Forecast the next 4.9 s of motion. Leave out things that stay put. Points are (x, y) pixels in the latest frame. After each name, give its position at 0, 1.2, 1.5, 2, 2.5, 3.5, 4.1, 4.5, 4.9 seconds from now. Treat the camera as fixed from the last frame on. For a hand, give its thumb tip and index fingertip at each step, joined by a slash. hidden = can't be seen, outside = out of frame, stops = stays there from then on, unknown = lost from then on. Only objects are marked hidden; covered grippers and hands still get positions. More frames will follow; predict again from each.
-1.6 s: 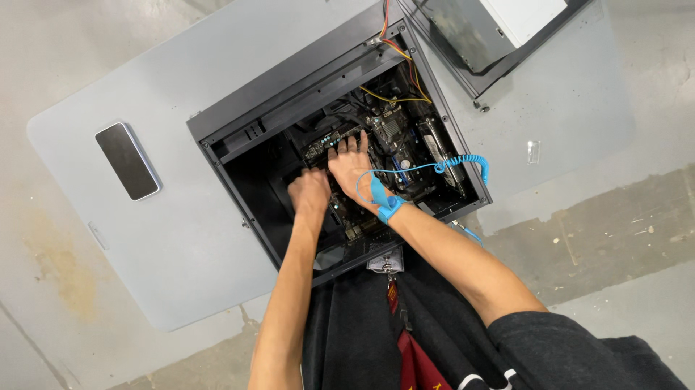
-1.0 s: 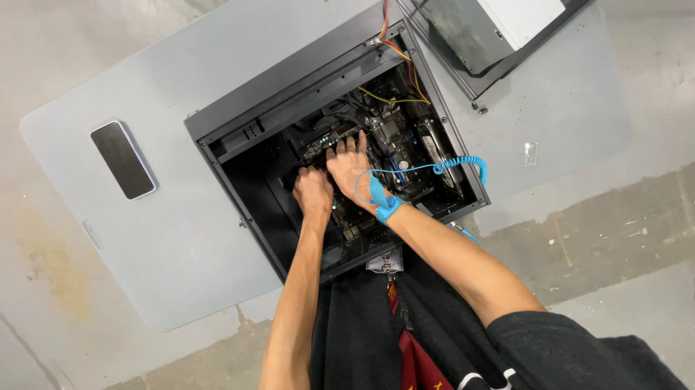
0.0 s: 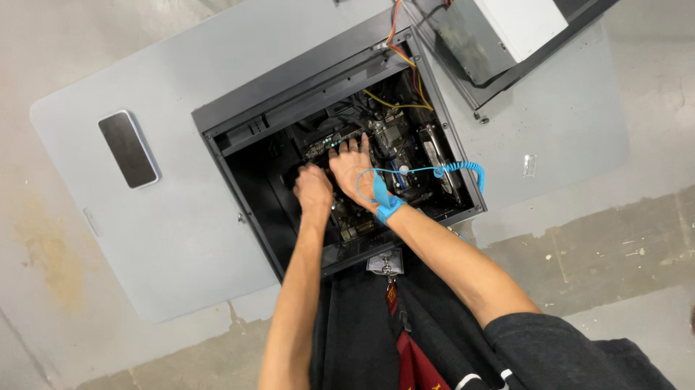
left hand: (325, 175)/(312, 175) (292, 172)/(309, 176) (305, 172)/(318, 173) (306, 175)/(318, 175) (302, 177)/(312, 177) (295, 184)/(303, 184) (304, 183)/(306, 178) stops
right hand: (334, 168)/(333, 154) (332, 158)/(330, 159) (322, 179)/(317, 184) (324, 172)/(325, 172) (314, 178)/(321, 177) (299, 185)/(302, 190) (304, 184)/(309, 188) stops

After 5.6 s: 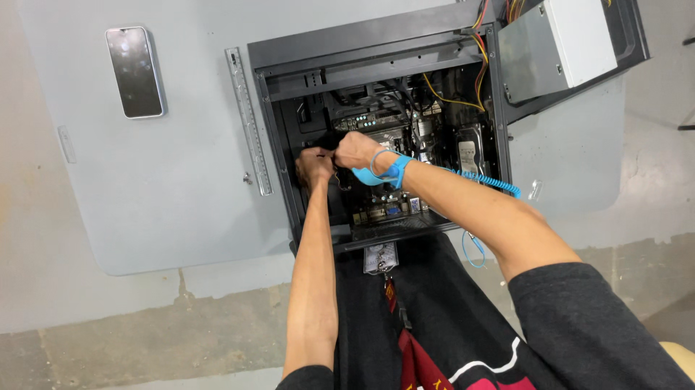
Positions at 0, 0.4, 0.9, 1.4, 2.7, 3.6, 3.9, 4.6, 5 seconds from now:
black CPU cooler fan with yellow label: (386, 173) (386, 173) (386, 173) (386, 173) (386, 173) (386, 175) (387, 174) (387, 161) (412, 161)
left hand: (327, 161)/(335, 154) (334, 155)/(336, 153) (326, 158)/(335, 154) (327, 157)/(333, 155) (340, 155)/(336, 157) (398, 205)/(384, 150) (393, 211)/(388, 156) (396, 200)/(385, 147) (434, 219)/(432, 138)
right hand: (340, 158)/(345, 168) (341, 160)/(346, 168) (339, 162)/(343, 169) (341, 160)/(343, 167) (353, 146)/(357, 147) (414, 170)/(413, 168) (426, 174)/(426, 173) (458, 170)/(459, 150) (451, 168)/(429, 134)

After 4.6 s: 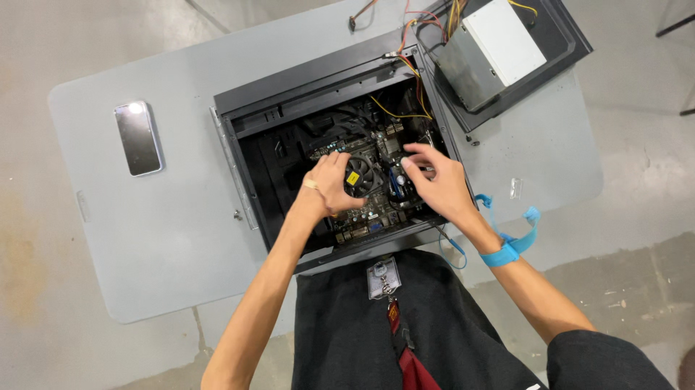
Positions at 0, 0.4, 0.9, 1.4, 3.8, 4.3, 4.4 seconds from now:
black CPU cooler fan with yellow label: (356, 178) (360, 168) (417, 124) (690, 75) (546, 46) hidden hidden
left hand: (366, 210)/(349, 164) (382, 214)/(367, 142) (325, 214)/(332, 198) (308, 203)/(323, 194) (577, 219)/(572, 186) (304, 195)/(310, 171) (293, 197)/(300, 175)
right hand: (407, 170)/(406, 153) (385, 164)/(369, 141) (426, 123)/(420, 90) outside/(676, 62) (551, 46)/(539, 55) (538, 61)/(555, 70) (534, 64)/(560, 73)

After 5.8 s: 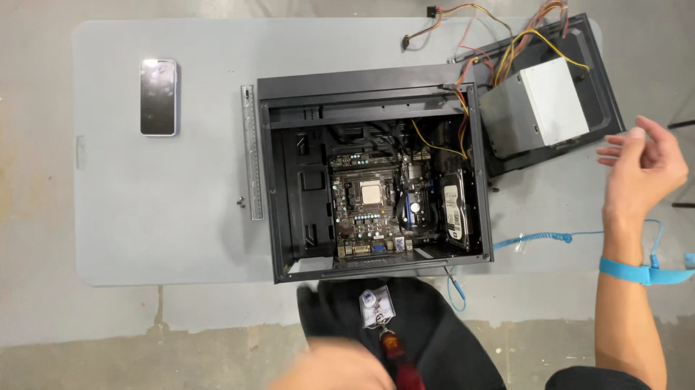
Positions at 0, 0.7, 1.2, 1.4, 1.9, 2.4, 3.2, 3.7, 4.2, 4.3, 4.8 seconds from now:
right hand: (638, 138)/(637, 126) (493, 213)/(483, 198) (462, 221)/(452, 206) (420, 192)/(413, 179) (363, 177)/(360, 168) (356, 173)/(357, 176) (386, 177)/(386, 161) (407, 162)/(400, 162) stops

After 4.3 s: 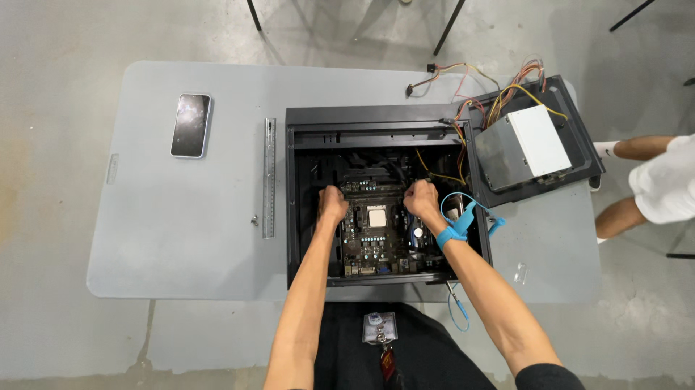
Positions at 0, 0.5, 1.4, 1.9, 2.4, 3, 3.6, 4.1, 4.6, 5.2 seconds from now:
green RAM stick: (376, 196) (376, 196) (376, 196) (376, 196) (376, 196) (376, 196) (376, 196) (384, 194) (354, 163) (249, 234)
left hand: (346, 204)/(350, 206) (349, 197)/(350, 196) (348, 206)/(344, 200) (349, 208)/(342, 196) (349, 207)/(341, 194) (348, 205)/(342, 197) (377, 198)/(374, 187) (384, 194)/(384, 196) (352, 174)/(356, 168) (253, 246)/(251, 243)
right hand: (408, 195)/(403, 195) (405, 193)/(404, 194) (405, 202)/(405, 199) (409, 199)/(407, 198) (408, 200)/(407, 198) (411, 195)/(408, 195) (407, 192)/(406, 191) (410, 191)/(409, 191) (386, 192)/(389, 192) (339, 203)/(340, 196)

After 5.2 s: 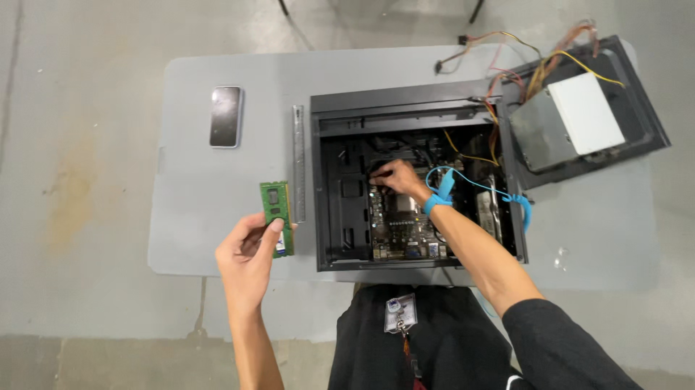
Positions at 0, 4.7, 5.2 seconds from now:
green RAM stick: (277, 219) (633, 126) (651, 124)
right hand: (365, 188)/(367, 180) (648, 145)/(645, 144) (676, 155)/(668, 146)

